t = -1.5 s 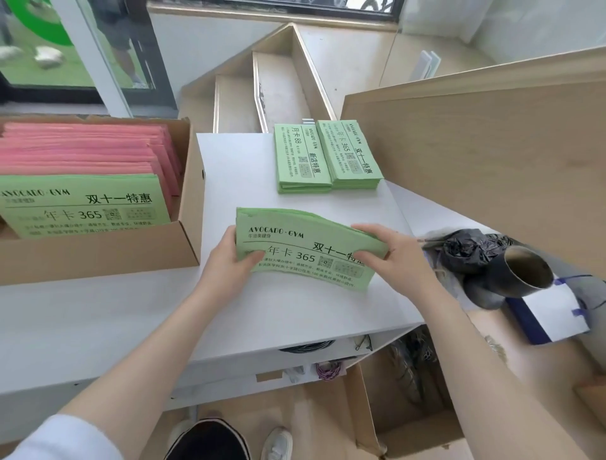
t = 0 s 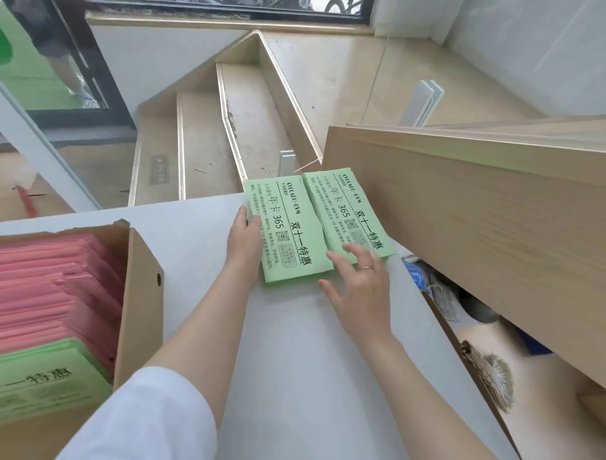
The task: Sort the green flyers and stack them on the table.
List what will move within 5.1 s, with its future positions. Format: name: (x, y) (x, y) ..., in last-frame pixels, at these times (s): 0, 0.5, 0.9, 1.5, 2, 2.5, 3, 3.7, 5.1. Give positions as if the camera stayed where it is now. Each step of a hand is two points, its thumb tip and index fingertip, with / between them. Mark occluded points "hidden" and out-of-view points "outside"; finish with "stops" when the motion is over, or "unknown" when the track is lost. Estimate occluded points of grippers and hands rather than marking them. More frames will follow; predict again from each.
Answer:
bundle of green flyers: (33, 381) (33, 381) (33, 381) outside (36, 366) (45, 366) (32, 377) (283, 438) outside
left hand: (260, 216)/(258, 207) (270, 225)/(270, 209) (209, 302)/(225, 290) outside outside outside outside outside outside
right hand: (323, 284)/(331, 257) (321, 284)/(321, 267) (272, 355)/(267, 339) outside outside outside outside outside (320, 431)/(298, 421)

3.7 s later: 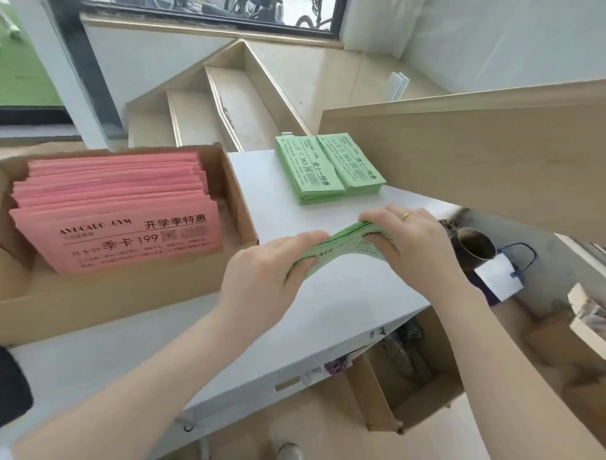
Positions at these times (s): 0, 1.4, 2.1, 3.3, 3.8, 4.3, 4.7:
bundle of green flyers: (339, 247) (362, 295) (222, 303) (291, 289) (325, 271) (355, 224) (334, 175)
single pink 199 flyer: hidden (330, 267) (134, 239) (145, 244) stops
left hand: (312, 256)/(326, 234) (319, 290)/(317, 287) (135, 318)/(141, 299) (251, 295)/(246, 279) (290, 287)/(290, 268) (325, 213)/(331, 203) (317, 156)/(303, 144)
right hand: (367, 229)/(361, 214) (358, 246)/(346, 240) (132, 188)/(123, 202) (335, 293)/(335, 277) (372, 271)/(379, 260) (404, 225)/(398, 224) (376, 183)/(372, 176)

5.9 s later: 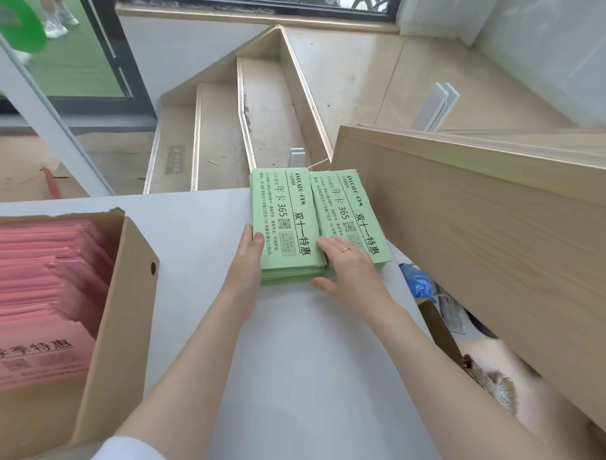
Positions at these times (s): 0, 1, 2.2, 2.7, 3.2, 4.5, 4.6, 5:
left hand: (261, 232)/(253, 219) (282, 264)/(267, 216) (304, 270)/(272, 213) (306, 274)/(267, 218) (340, 296)/(309, 228) (262, 175)/(250, 168) (262, 181)/(242, 177) (289, 239)/(263, 210)
right hand: (309, 276)/(316, 232) (305, 256)/(317, 231) (287, 176)/(287, 164) (283, 176)/(282, 170) (337, 169)/(333, 165) (302, 176)/(312, 157) (313, 181)/(325, 159) (326, 224)/(340, 200)

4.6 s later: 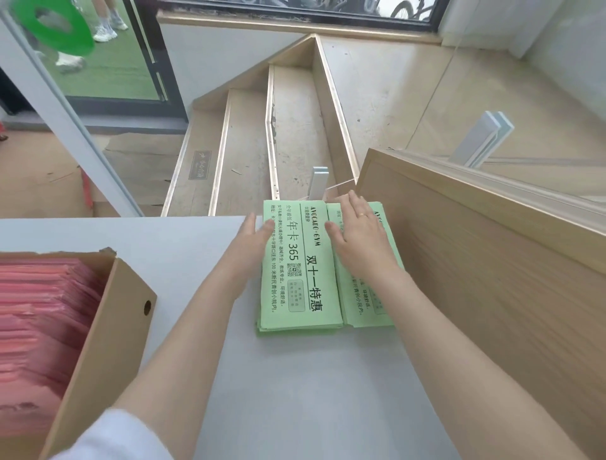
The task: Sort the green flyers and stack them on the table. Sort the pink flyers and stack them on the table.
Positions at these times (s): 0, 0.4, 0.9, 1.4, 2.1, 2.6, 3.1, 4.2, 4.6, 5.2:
single pink 199 flyer: outside outside outside (14, 377) hidden hidden hidden hidden hidden hidden
bundle of pink 199 flyers: (19, 408) (19, 408) (19, 408) outside outside outside outside outside (373, 453) (389, 439)
left hand: (273, 217)/(253, 207) (297, 291)/(271, 251) (107, 427)/(131, 378) outside outside outside outside outside (322, 420)/(325, 386) outside/(363, 405)
right hand: (331, 220)/(346, 193) (341, 272)/(361, 242) (145, 409)/(146, 381) outside outside outside outside outside outside outside

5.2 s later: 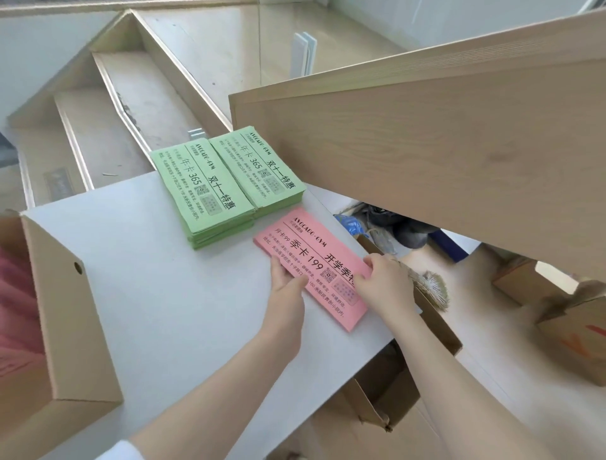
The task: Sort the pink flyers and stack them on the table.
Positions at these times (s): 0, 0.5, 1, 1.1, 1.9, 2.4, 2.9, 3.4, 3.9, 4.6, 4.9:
bundle of pink anniversary flyers: outside outside outside outside outside outside outside outside outside outside (230, 422)
left hand: (302, 283)/(289, 246) (309, 265)/(302, 236) (208, 354)/(225, 329) (144, 394)/(165, 369) outside outside outside outside outside outside outside
right hand: (360, 272)/(363, 258) (353, 265)/(354, 249) (248, 312)/(231, 312) (188, 340)/(165, 350) (4, 409)/(22, 408) (7, 406)/outside outside outside outside outside (301, 377)/(301, 368)

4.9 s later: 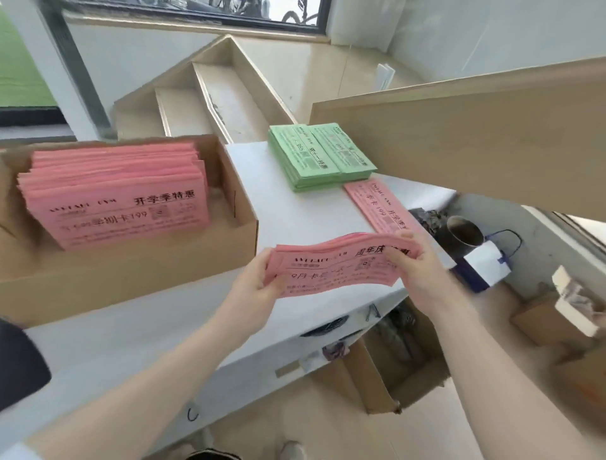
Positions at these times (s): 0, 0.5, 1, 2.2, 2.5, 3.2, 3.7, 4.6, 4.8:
bundle of pink anniversary flyers: (339, 264) (341, 265) (367, 240) (385, 209) (384, 210) (383, 204) stops
large batch of pink flyers: (116, 190) (116, 190) (116, 190) (116, 190) (116, 190) (116, 190) (116, 190) (141, 210) (133, 205)
left hand: (281, 276)/(299, 256) (293, 271)/(298, 256) (315, 232)/(323, 222) (366, 202)/(351, 190) (375, 213)/(364, 197) (358, 217)/(367, 197) (173, 201)/(185, 181) (141, 226)/(167, 179) (124, 186)/(147, 155)
right hand: (383, 251)/(385, 243) (380, 263)/(378, 252) (404, 243)/(397, 229) (413, 212)/(408, 207) (402, 207)/(397, 200) (378, 205)/(368, 201) (242, 198)/(225, 194) (198, 215)/(193, 225) (194, 176)/(178, 217)

